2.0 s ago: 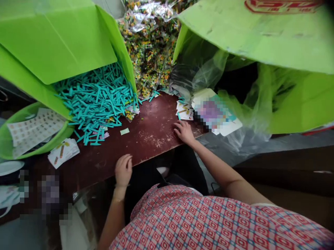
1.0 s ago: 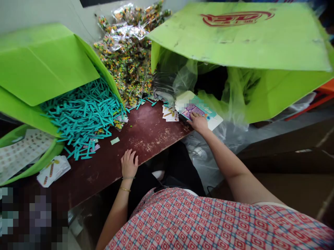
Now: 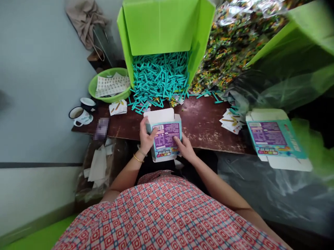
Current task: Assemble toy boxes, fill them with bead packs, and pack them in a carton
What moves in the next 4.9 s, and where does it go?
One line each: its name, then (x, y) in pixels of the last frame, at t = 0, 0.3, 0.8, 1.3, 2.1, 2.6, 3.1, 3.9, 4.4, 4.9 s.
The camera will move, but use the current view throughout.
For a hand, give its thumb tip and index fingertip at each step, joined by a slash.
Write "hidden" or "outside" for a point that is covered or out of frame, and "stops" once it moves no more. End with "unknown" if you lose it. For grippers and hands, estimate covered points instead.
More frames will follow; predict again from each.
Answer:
teal and purple toy box: (164, 135) (167, 150) (166, 153) (167, 150) (167, 154) (167, 154) (156, 123) (152, 127) (149, 124) (150, 125)
small pale green slip: (164, 112) (164, 112) (164, 112) (164, 112) (164, 112) (164, 112) (164, 112) (190, 143) hidden hidden
stack of picture cards: (231, 122) (231, 122) (231, 122) (231, 122) (231, 122) (231, 122) (231, 122) (231, 122) (231, 122) (213, 120)
left hand: (159, 127)/(149, 117) (158, 135)/(160, 134) (157, 138)/(161, 130) (161, 136)/(165, 128) (156, 141)/(159, 144) (154, 137)/(160, 139) (130, 120)/(131, 116) (152, 129)/(157, 126) (145, 122)/(143, 131) (146, 122)/(149, 126)
right hand: (174, 135)/(171, 131) (177, 137)/(174, 138) (169, 135)/(170, 134) (171, 135)/(171, 133) (174, 141)/(168, 137) (177, 138)/(173, 137) (160, 136)/(160, 122) (193, 148)/(188, 144) (206, 112)/(207, 110) (210, 121)/(218, 117)

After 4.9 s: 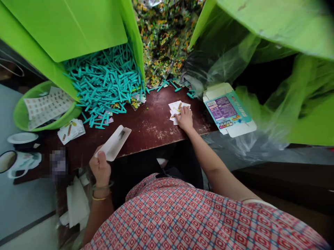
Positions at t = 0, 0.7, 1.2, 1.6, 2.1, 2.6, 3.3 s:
teal and purple toy box: (115, 143) (131, 136) (133, 135) (113, 138) (120, 135) (117, 135) (117, 135)
white picture card: hidden (171, 135) (149, 138) hidden hidden hidden hidden
left hand: (102, 149)/(111, 147) (135, 152)/(138, 146) (111, 143)/(120, 138) (86, 154)/(96, 145) (140, 149)/(140, 142) (144, 114)/(149, 116) (159, 115)/(159, 116)
right hand: (176, 113)/(182, 106) (171, 144)/(167, 139) (151, 136)/(148, 136) (133, 129)/(129, 123) (168, 84)/(169, 86) (162, 86)/(160, 84) (174, 76)/(172, 77)

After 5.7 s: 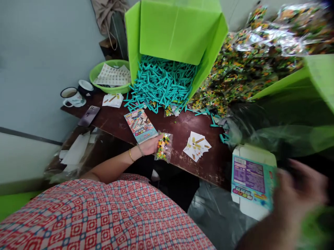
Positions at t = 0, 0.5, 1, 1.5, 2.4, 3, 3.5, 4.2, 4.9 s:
purple smartphone: (89, 116) (89, 116) (89, 116) (89, 116) (84, 119) (96, 123) (98, 124) (105, 125) (88, 112)
teal T-shaped tool: hidden hidden (138, 119) (140, 128) (171, 132) (169, 134) stops
clear pack of colored beads: (164, 147) (137, 138) (133, 122) (140, 135) (169, 135) (167, 135) stops
black studded toy baseplate: hidden (137, 131) (139, 116) (143, 123) (171, 127) stops
left hand: (165, 136)/(171, 142) (135, 128)/(138, 125) (136, 124)/(135, 119) (141, 126)/(140, 122) (85, 116)/(90, 117) (87, 121)/(106, 121) (91, 123)/(111, 124) (96, 122)/(117, 123) (98, 114)/(94, 113)
right hand: (236, 160)/(239, 150) (160, 109)/(159, 108) (144, 121)/(145, 120) (146, 128)/(153, 119) (172, 129)/(174, 129) stops

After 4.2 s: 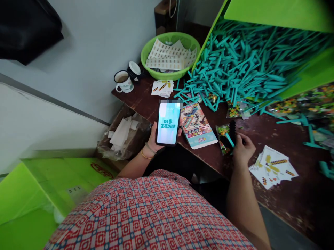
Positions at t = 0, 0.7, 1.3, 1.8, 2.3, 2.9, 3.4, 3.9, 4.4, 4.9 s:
teal and purple toy box: (197, 126) (197, 126) (207, 129) (191, 166) (199, 168) (199, 165) (201, 170) (199, 172) (198, 172) (176, 119)
purple smartphone: (169, 123) (141, 101) (141, 104) stops
teal T-shaped tool: (230, 140) (227, 139) (249, 153) hidden hidden hidden hidden hidden hidden hidden
clear pack of colored beads: (225, 140) (223, 139) (240, 145) (204, 157) hidden hidden hidden hidden hidden hidden
black studded toy baseplate: (233, 133) (231, 132) (250, 141) (199, 152) hidden hidden hidden hidden hidden hidden
left hand: (155, 116)/(174, 119) (148, 102)/(142, 100) (204, 128)/(204, 129) (195, 141)/(192, 143) unknown
right hand: (238, 135)/(235, 134) (238, 135)/(235, 133) (257, 141)/(254, 137) (211, 147)/(204, 146) (196, 156)/(192, 148) (216, 155)/(203, 151) (212, 159)/(203, 152) (206, 170)/(200, 158) (205, 168)/(200, 161) (293, 181)/(318, 181)

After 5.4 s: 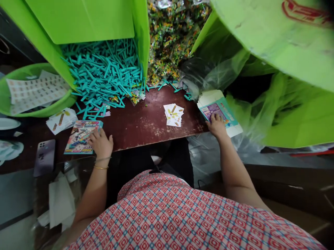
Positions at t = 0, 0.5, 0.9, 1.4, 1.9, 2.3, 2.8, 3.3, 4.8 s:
teal and purple toy box: (219, 113) (123, 124) (122, 138) (126, 156) (125, 162) (122, 165) (123, 162) (124, 162) (118, 135)
left hand: (111, 135)/(103, 128) (129, 134)/(126, 128) (120, 135)/(107, 128) (118, 143)/(120, 140) (122, 148)/(124, 139) (114, 148)/(124, 146) (114, 148)/(123, 150) (109, 152)/(117, 150) (108, 140)/(114, 134)
right hand: (205, 117)/(208, 114) (137, 147)/(130, 138) (135, 137)/(133, 132) (137, 136)/(139, 141) (131, 143)/(129, 141) (135, 145)/(131, 146) (136, 151)/(129, 141) (139, 153)/(136, 143) (162, 130)/(162, 132)

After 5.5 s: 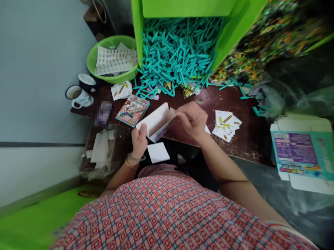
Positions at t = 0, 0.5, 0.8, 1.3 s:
teal and purple toy box: (157, 122) (151, 119) (154, 125) (142, 128)
white picture card: (158, 152) (161, 159) (153, 130) hidden
small lilac packet: (156, 97) (156, 97) (156, 97) (156, 104)
left hand: (145, 123)/(149, 130) (133, 119)/(140, 123) (144, 124)/(151, 126) (128, 127)/(134, 134)
right hand: (178, 114)/(175, 116) (166, 157)/(159, 157) (163, 137)/(162, 128) (154, 114)/(155, 107)

